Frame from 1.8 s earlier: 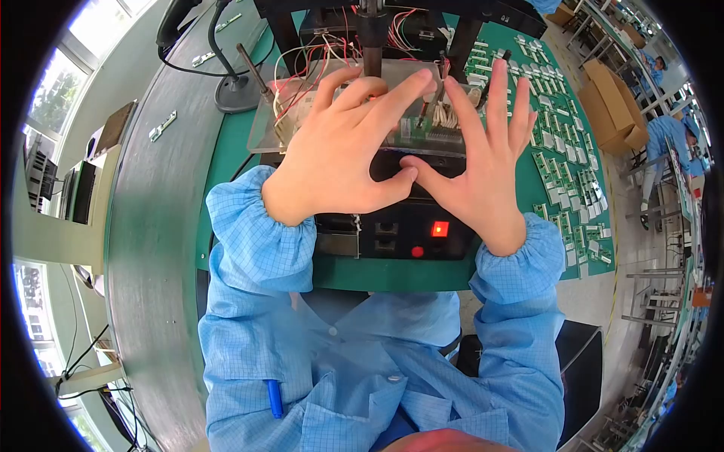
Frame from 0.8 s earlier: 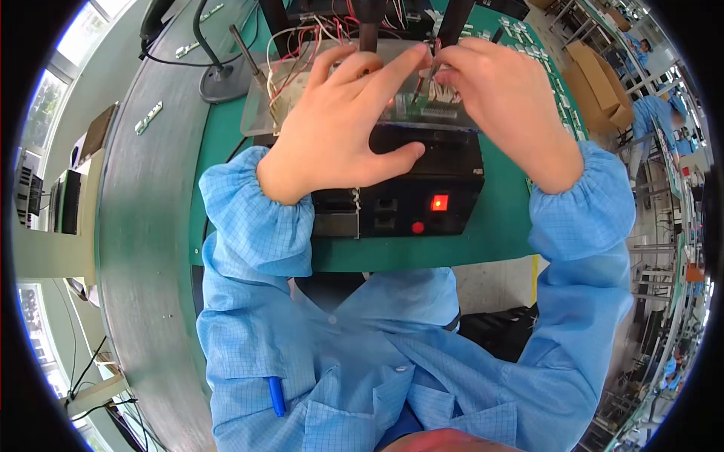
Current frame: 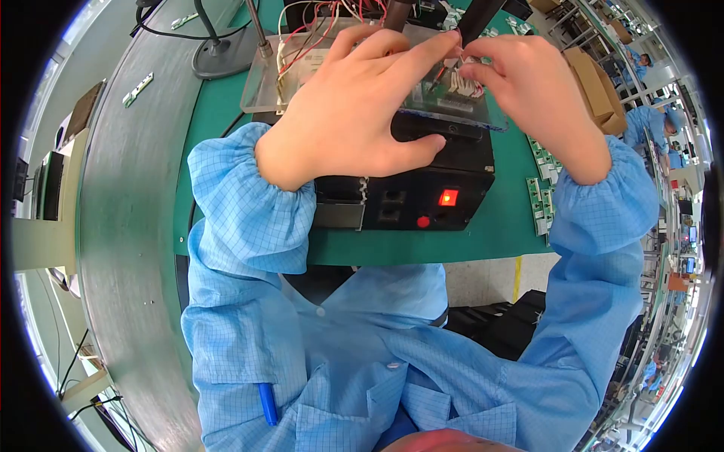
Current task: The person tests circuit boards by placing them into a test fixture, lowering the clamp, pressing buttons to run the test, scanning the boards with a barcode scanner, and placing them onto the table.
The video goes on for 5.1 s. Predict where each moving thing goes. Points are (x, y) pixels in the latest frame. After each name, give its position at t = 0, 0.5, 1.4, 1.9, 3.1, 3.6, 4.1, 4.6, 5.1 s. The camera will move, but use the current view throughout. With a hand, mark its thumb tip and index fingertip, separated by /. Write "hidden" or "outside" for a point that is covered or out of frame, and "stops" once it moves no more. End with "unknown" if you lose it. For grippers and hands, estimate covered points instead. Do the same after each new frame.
left hand: (418, 136)/(457, 38) (417, 144)/(467, 42) (414, 165)/(444, 61) (416, 169)/(457, 52) (424, 186)/(471, 72) (466, 167)/(504, 86) (439, 176)/(489, 94) stops
right hand: (465, 71)/(471, 58) (493, 64)/(497, 41) (475, 92)/(480, 83) (481, 87)/(484, 77) (487, 109)/(493, 95) (451, 157)/(490, 99) (441, 172)/(499, 101) stops

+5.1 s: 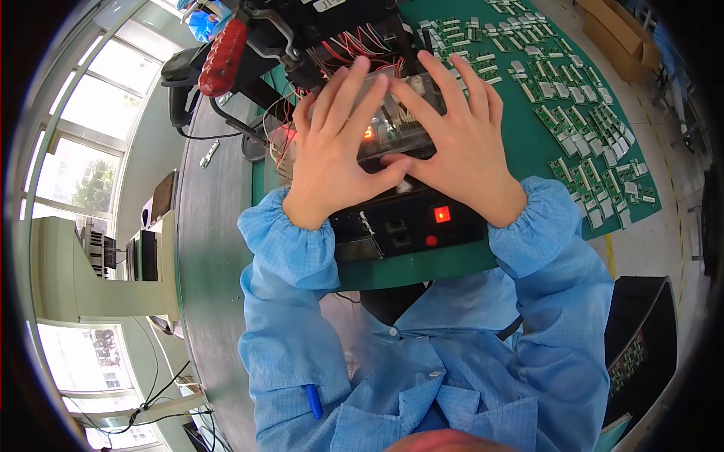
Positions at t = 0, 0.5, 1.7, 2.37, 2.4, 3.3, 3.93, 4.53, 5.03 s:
small green circuit board: (390, 130) (390, 130) (390, 130) (401, 127) (400, 128) (209, 118) (211, 95) (203, 96) (215, 219)
red-handled toggle clamp lever: (223, 56) (223, 56) outside outside stops
left hand: (396, 160)/(385, 83) (398, 151)/(380, 74) outside (385, 139)/(371, 124) (382, 138)/(369, 124) (215, 105)/(223, 102) (228, 74)/(240, 67) (220, 81)/(228, 76) (219, 215)/(222, 203)
right hand: (401, 155)/(393, 86) (408, 150)/(396, 86) (515, 77)/(510, 58) (507, 77)/(499, 63) (507, 77)/(499, 63) (490, 79)/(482, 68) (471, 94)/(474, 75) (466, 109)/(454, 84) (470, 95)/(467, 88)

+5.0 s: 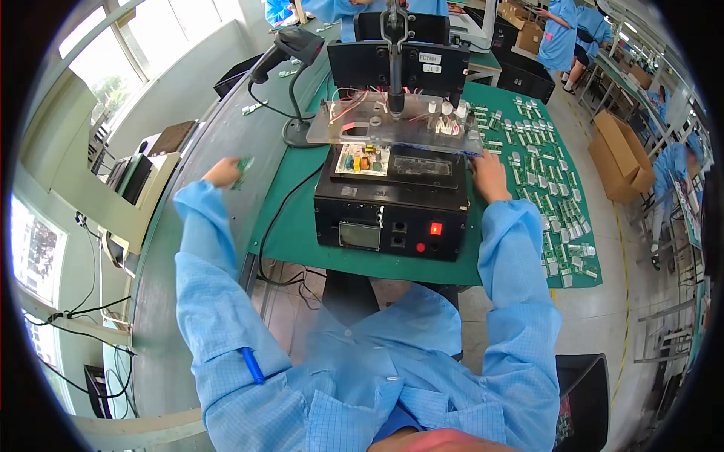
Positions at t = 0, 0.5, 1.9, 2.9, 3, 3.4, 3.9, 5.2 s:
small green circuit board: (241, 172) hidden (205, 194) stops
small green circuit board: hidden (426, 185) (414, 165) stops
red-handled toggle clamp lever: (393, 3) (393, 3) (391, 74) stops
left hand: (240, 172)/(245, 165) (228, 124)/(230, 114) (369, 92)/(401, 63) (386, 143)/(426, 138) (387, 142)/(426, 138) (394, 143)/(418, 142) stops
right hand: (475, 164)/(475, 159) (418, 194)/(406, 177) (434, 211)/(434, 183) (437, 178)/(437, 127) (439, 178)/(441, 127) (438, 171)/(442, 118) (436, 177)/(435, 123) (436, 189)/(437, 124)

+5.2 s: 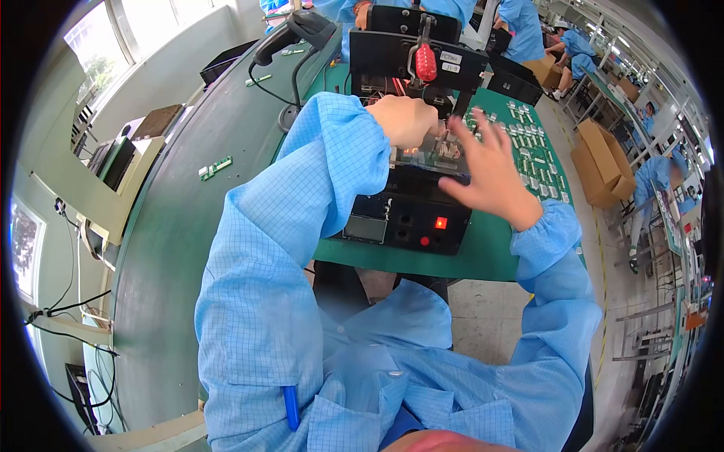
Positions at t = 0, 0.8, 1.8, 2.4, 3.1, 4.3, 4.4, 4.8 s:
left hand: (410, 136)/(435, 136) (425, 133)/(438, 132) (420, 136)/(417, 141) (421, 137)/(416, 141) (454, 167)/(459, 128) (462, 180)/(464, 152) (460, 178)/(462, 154) (457, 173)/(458, 162)
right hand: (447, 183)/(456, 122) (462, 163)/(479, 102) (449, 181)/(456, 123) (448, 175)/(457, 117) (469, 121)/(470, 110) (446, 128)/(444, 122) stops

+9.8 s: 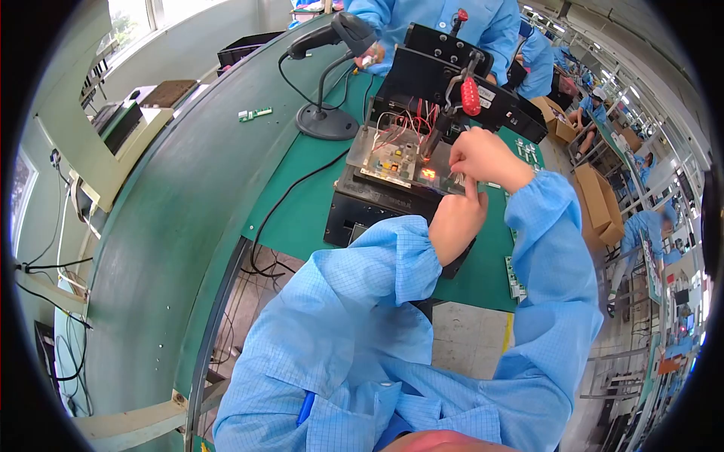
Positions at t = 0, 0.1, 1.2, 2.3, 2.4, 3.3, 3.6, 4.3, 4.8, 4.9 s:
small green circuit board: (441, 179) (441, 179) (441, 179) (441, 179) (441, 179) (452, 179) (458, 233) (333, 84) (353, 74) (356, 72)
left hand: (469, 207)/(468, 198) (471, 205)/(469, 198) (471, 207)/(471, 195) (468, 235)/(470, 221) (472, 278)/(476, 262) (437, 184)/(435, 170) (427, 224)/(438, 217) (340, 82)/(340, 85) (361, 68)/(365, 73) (364, 67)/(368, 71)
right hand: (460, 168)/(457, 164) (458, 168)/(458, 163) (457, 169)/(456, 161) (458, 156)/(459, 147) (456, 134)/(458, 119) (488, 269)/(455, 265) (431, 444)/(433, 423) (500, 262)/(488, 250) (480, 269)/(472, 259) (479, 269)/(470, 259)

